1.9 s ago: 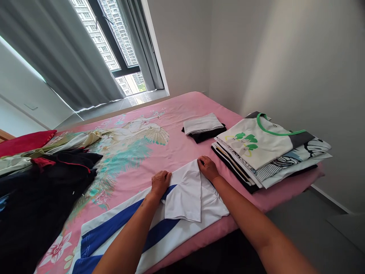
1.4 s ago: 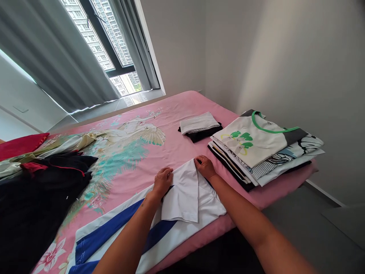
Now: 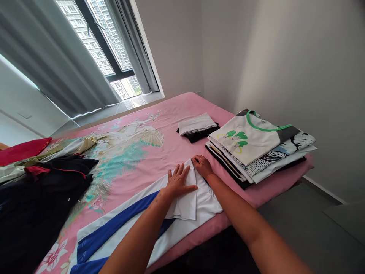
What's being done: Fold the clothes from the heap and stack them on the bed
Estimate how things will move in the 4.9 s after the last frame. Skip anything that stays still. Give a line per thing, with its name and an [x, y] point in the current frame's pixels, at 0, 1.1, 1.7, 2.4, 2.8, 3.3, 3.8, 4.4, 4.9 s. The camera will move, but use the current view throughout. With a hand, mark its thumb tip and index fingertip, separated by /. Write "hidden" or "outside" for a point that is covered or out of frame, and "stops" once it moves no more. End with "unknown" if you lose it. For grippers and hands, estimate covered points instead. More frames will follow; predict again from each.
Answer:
white polo shirt with blue collar and stripes: [163, 213] [152, 213] [155, 211] [143, 220] [140, 229] [138, 229] [139, 232] [136, 234] [138, 231]
left hand: [197, 187]/[190, 167] [192, 176]/[188, 164] [194, 166]/[185, 159] [178, 207]/[176, 193] [194, 220]/[188, 192] [190, 206]/[192, 192] [193, 206]/[196, 192] [177, 201]/[179, 190] [169, 194]/[162, 182]
right hand: [193, 158]/[192, 162] [218, 175]/[217, 173] [224, 192]/[225, 204] [191, 174]/[192, 173] [185, 167]/[184, 170] [180, 168]/[181, 169] [184, 164]/[185, 165] [182, 164]/[181, 162] [177, 179]/[181, 166]

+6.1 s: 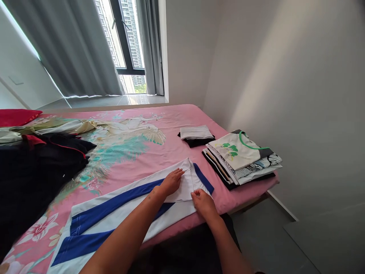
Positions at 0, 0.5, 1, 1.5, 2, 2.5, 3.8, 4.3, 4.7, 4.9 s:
white polo shirt with blue collar and stripes: [140, 207] [148, 195] [150, 197] [150, 196] [158, 196] [159, 191] [158, 196] [155, 199] [155, 196] [151, 201]
left hand: [180, 177]/[185, 172] [187, 168]/[186, 161] [188, 167]/[188, 161] [187, 164]/[186, 159] [184, 160]/[189, 159] [186, 159]/[188, 160] [174, 163]/[172, 165] [172, 163]/[168, 165] [189, 196]/[193, 179] [184, 195]/[189, 182]
right hand: [193, 193]/[194, 195] [194, 194]/[194, 202] [216, 199]/[212, 195] [213, 195]/[212, 196] [214, 179]/[211, 181] [211, 178]/[211, 183] stops

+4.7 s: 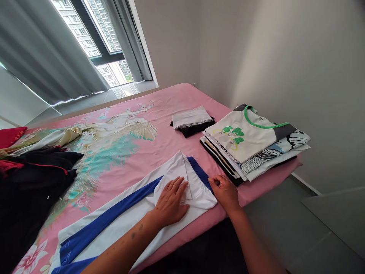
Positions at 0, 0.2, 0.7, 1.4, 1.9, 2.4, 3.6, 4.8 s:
white polo shirt with blue collar and stripes: [143, 213] [139, 219] [129, 229] [128, 227] [129, 228] [127, 230] [129, 229] [147, 226]
left hand: [185, 203]/[187, 182] [179, 202]/[185, 184] [167, 183]/[171, 174] [181, 194]/[183, 180] [186, 196]/[186, 182] [185, 199]/[186, 181] [189, 201]/[189, 186] [78, 271]/[74, 253]
right hand: [210, 178]/[212, 183] [210, 179]/[213, 184] [171, 192]/[164, 188] [176, 172]/[171, 165] [178, 155]/[183, 155] [169, 167]/[170, 165] [210, 206]/[214, 211] [171, 207]/[170, 193]

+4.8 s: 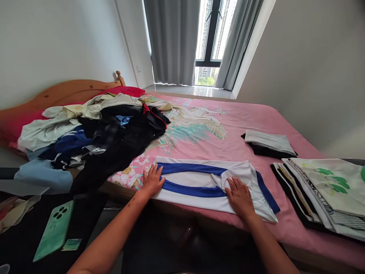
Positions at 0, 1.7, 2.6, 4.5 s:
white polo shirt with blue collar and stripes: [206, 186] [205, 184] [206, 185] [239, 177]
right hand: [228, 188]/[229, 179] [227, 189]/[227, 180] [160, 175]/[158, 168] unknown

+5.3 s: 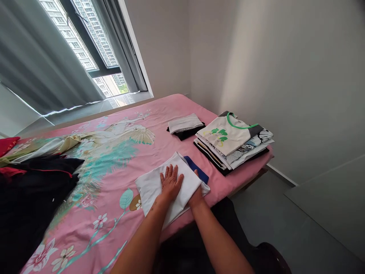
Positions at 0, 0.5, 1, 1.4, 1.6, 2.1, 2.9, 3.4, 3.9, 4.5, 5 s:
white polo shirt with blue collar and stripes: [171, 188] [170, 190] [168, 194] [168, 189] [167, 187] [164, 193] [165, 197] [165, 197] [164, 194] [157, 209] [159, 204]
left hand: [181, 175]/[176, 167] [183, 185]/[175, 172] [172, 223]/[165, 201] [169, 219]/[166, 200] [168, 217]/[166, 201] [157, 237]/[162, 220] [154, 236]/[160, 223] [151, 239]/[158, 222] [142, 238]/[151, 226] [113, 199]/[119, 196] [143, 233]/[143, 230]
right hand: [185, 173]/[180, 169] [201, 184]/[197, 176] [140, 207]/[135, 203] [134, 197]/[133, 186] [131, 197]/[131, 183] [163, 202]/[162, 200] [190, 227]/[187, 214] [204, 223]/[203, 214] [191, 190]/[187, 187] [165, 162]/[169, 157] [184, 189]/[187, 179]

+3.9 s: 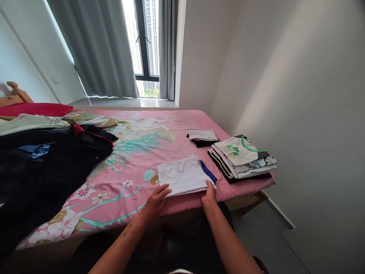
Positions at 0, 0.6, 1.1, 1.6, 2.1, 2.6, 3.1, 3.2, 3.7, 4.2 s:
white polo shirt with blue collar and stripes: [185, 175] [179, 181] [178, 182] [178, 182] [178, 188] [172, 190] [164, 167] [163, 173] [166, 189] [167, 190]
left hand: [165, 197]/[172, 192] [153, 163]/[154, 165] [164, 196]/[161, 197] [152, 174]/[149, 173] [150, 188]/[149, 187] [141, 199]/[140, 198] [146, 178]/[146, 174] [148, 188]/[146, 183] [140, 204]/[139, 204] [147, 171]/[145, 169]
right hand: [206, 178]/[202, 177] [198, 149]/[198, 149] [201, 176]/[203, 171] [171, 205]/[168, 211] [180, 210]/[181, 212] [200, 190]/[199, 188] [184, 170]/[183, 168] [184, 179]/[184, 175] [191, 192]/[191, 190] [143, 230]/[137, 210]

